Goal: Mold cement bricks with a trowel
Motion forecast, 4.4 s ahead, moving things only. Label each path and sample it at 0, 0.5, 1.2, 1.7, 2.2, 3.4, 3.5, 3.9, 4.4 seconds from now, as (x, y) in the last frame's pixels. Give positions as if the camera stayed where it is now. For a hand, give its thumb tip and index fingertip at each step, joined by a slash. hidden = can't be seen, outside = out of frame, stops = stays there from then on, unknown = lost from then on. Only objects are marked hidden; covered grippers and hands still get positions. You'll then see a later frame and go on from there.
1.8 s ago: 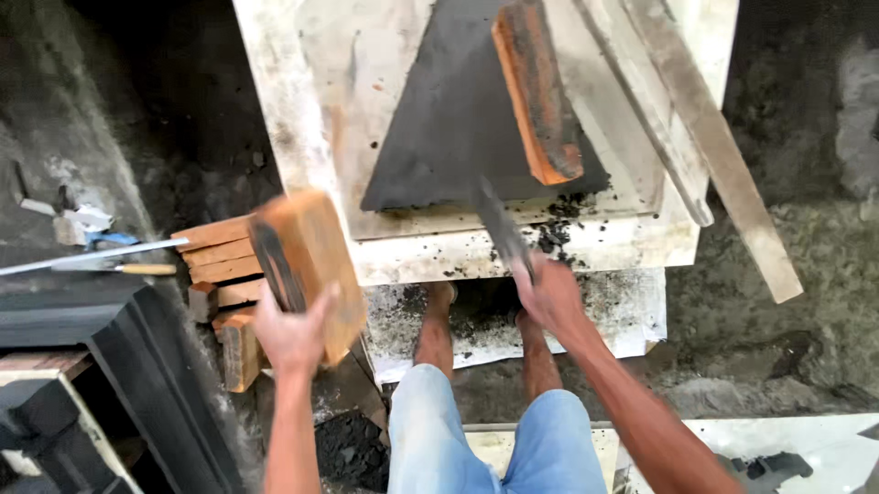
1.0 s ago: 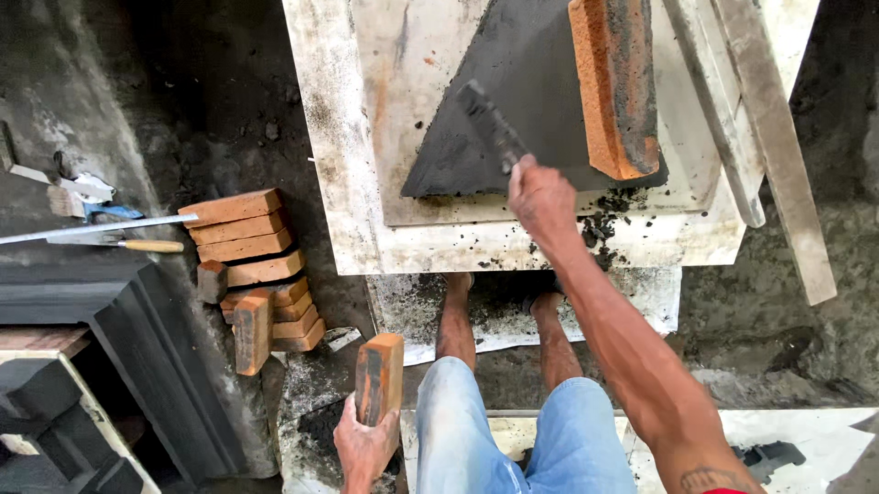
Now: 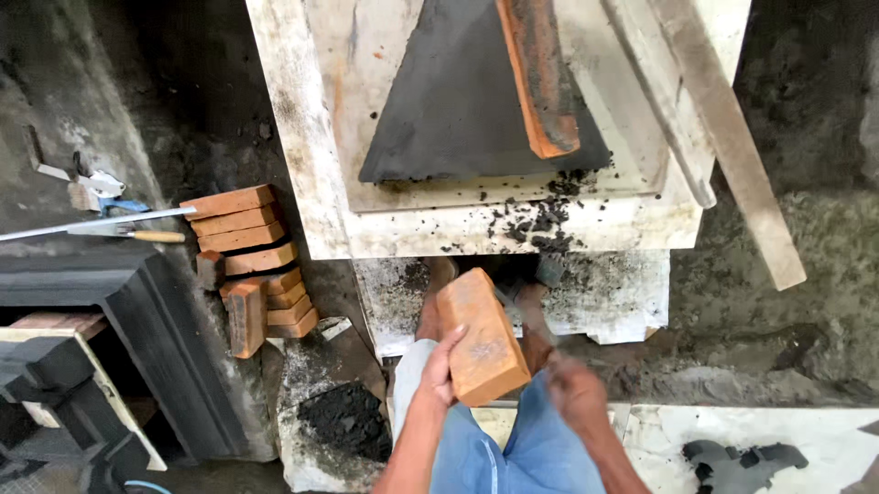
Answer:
metal trowel with wooden handle: (538, 336) (566, 355) (462, 333) (448, 343) (381, 353) (422, 259) (420, 236) (393, 232) (389, 223)
orange brick with cement stains: (481, 336) (479, 354) (186, 337) (225, 316) (213, 306) stops
orange brick with cement stains: (227, 203) (227, 203) (227, 203) (227, 203) (227, 203) (227, 203) (227, 203) (225, 201) (223, 173)
left hand: (461, 330)/(476, 332) (463, 349)/(469, 345) (190, 352)/(169, 335) (228, 328)/(218, 310) (238, 330)/(215, 310) (293, 233)/(283, 217) (266, 235)/(250, 218) (234, 213)/(238, 183) (221, 190)/(222, 170)
right hand: (552, 360)/(554, 372) (562, 376)/(570, 372) (470, 368)/(480, 349) (460, 371)/(464, 358) (378, 381)/(389, 376) (433, 283)/(436, 271) (432, 265)/(432, 251) (412, 250)/(408, 232) (367, 257)/(374, 232)

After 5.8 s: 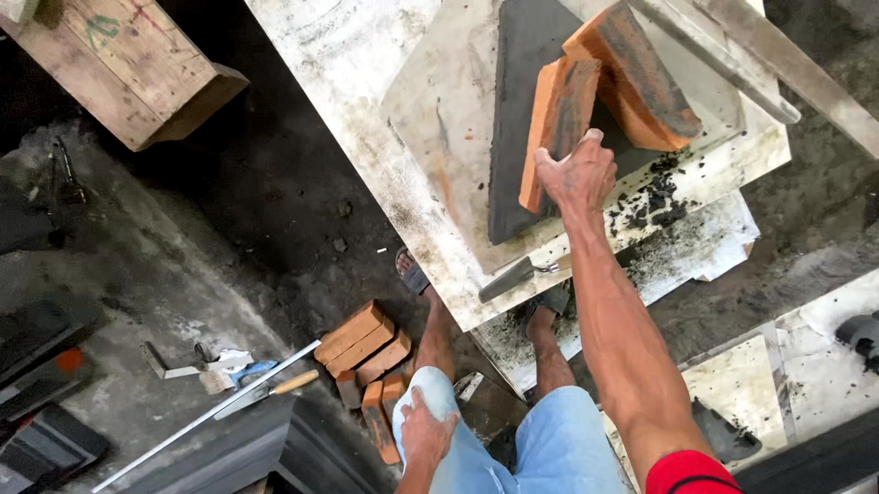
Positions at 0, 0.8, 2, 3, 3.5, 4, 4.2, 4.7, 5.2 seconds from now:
metal trowel with wooden handle: (527, 272) (527, 272) (608, 153) (606, 232) (620, 198) (684, 194) (689, 173) (621, 209) (570, 284)
left hand: (456, 412)/(411, 388) (469, 403)/(423, 378) (498, 407)/(449, 393) stops
right hand: (541, 150)/(583, 147) (536, 140)/(598, 127) (620, 176)/(617, 186) (624, 236)/(626, 246) (631, 208)/(635, 230) (687, 220)/(682, 236) (696, 193)/(688, 207) (633, 230)/(631, 244) (586, 301)/(584, 309)

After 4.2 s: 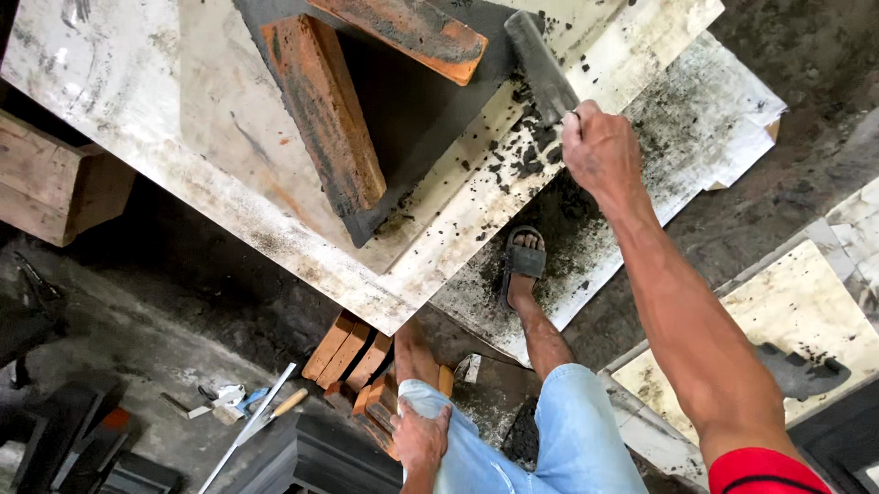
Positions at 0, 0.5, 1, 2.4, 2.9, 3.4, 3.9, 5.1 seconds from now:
metal trowel with wooden handle: (556, 96) (497, 165) (460, 271) (207, 201) (259, 63) (216, 225) (520, 261) (590, 20)
left hand: (448, 404)/(397, 399) (447, 406)/(397, 400) (442, 408)/(393, 402) (387, 406)/(351, 396) (367, 403)/(335, 392) (359, 400)/(327, 389) (376, 403)/(338, 394) (435, 403)/(386, 399)
right hand: (572, 119)/(571, 140) (515, 188)/(520, 205) (478, 288)/(484, 297) (271, 210)/(282, 217) (293, 70)/(308, 87) (268, 245)/(284, 267) (532, 270)/(528, 292) (610, 41)/(617, 39)

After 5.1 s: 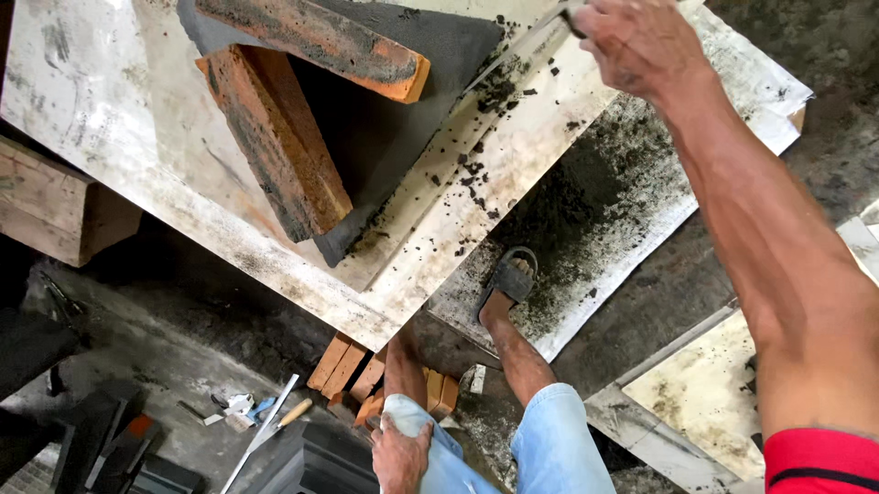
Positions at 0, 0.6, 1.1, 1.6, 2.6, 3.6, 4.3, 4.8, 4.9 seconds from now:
metal trowel with wooden handle: (556, 25) (576, 116) (624, 148) (595, 231) (462, 344) (479, 200) (523, 182) (572, 160) (560, 174)
right hand: (588, 43)/(596, 40) (601, 120)/(583, 117) (566, 178)/(595, 184) (588, 260)/(600, 258) (464, 367)/(460, 376) (476, 230)/(467, 228) (521, 208)/(517, 192) (572, 180)/(556, 176) (557, 193)/(546, 192)

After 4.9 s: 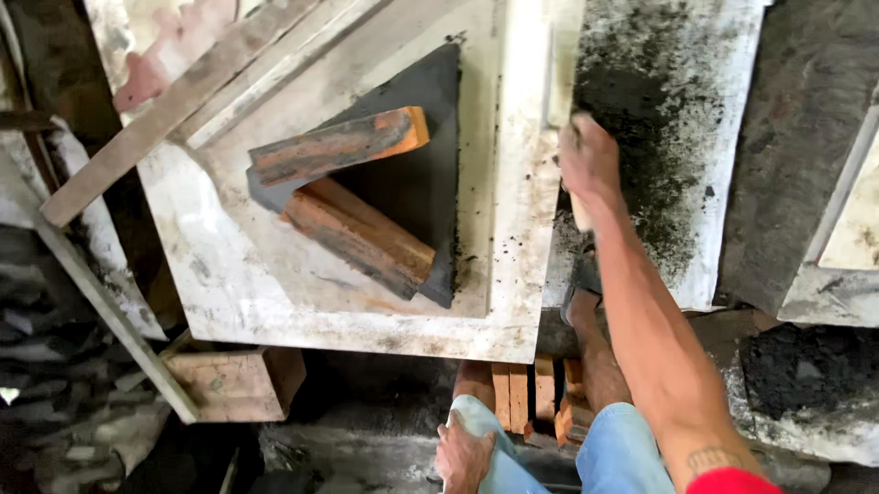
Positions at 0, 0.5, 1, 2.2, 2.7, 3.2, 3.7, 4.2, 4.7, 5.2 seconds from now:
metal trowel with wooden handle: (566, 110) (564, 260) (548, 287) (662, 432) (619, 429) (628, 428) (625, 426) (612, 417) (565, 428) (578, 426)
orange brick with cement stains: (357, 236) (357, 236) (357, 236) (365, 236) (355, 246) (364, 212) (365, 216) (367, 207) stops
left hand: (492, 428)/(453, 412) (475, 436)/(437, 418) (458, 466)/(428, 435) (371, 229)/(316, 263) (348, 233)/(332, 256) (343, 195)/(343, 236) (341, 194)/(344, 238) (452, 449)/(416, 414) (476, 479)/(427, 444) (484, 467)/(435, 443)
right hand: (575, 126)/(565, 133) (543, 257)/(528, 266) (533, 278)/(525, 299) (636, 439)/(656, 436) (598, 447)/(622, 442) (602, 448)/(631, 442) (603, 445)/(629, 439) (593, 444)/(619, 433) (558, 476)/(581, 468) (571, 468)/(594, 459)

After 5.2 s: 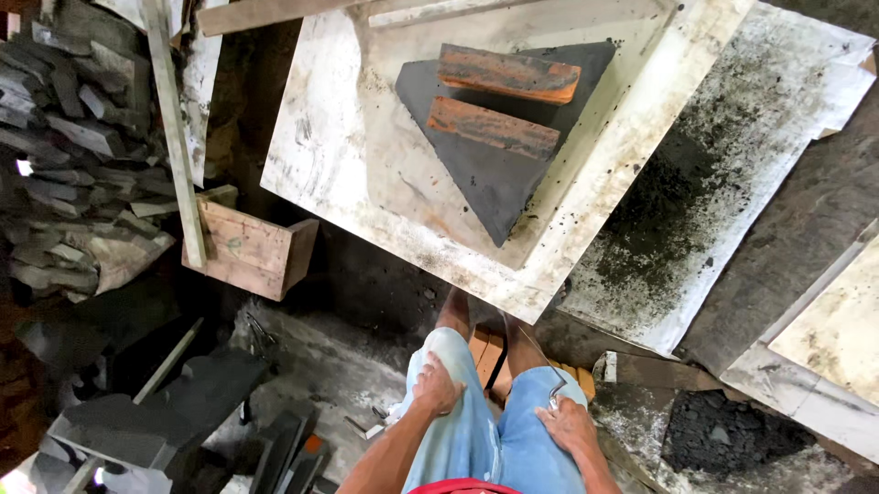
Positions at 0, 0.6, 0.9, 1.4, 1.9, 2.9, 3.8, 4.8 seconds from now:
metal trowel with wooden handle: (554, 381) (556, 380) (556, 378) (552, 376) (547, 373) (539, 375) (590, 207) (588, 199)
left hand: (466, 386)/(428, 354) (470, 376)/(430, 350) (467, 372)/(431, 348) (464, 370)/(429, 344) (459, 367)/(426, 339) (488, 85)/(525, 45) (496, 99)/(524, 45) (491, 85)/(517, 49)
right hand: (537, 410)/(555, 411) (542, 405)/(558, 407) (539, 405)/(556, 409) (535, 406)/(552, 413) (528, 403)/(544, 413) (508, 396)/(519, 405) (566, 229)/(575, 229) (477, 133)/(483, 99)

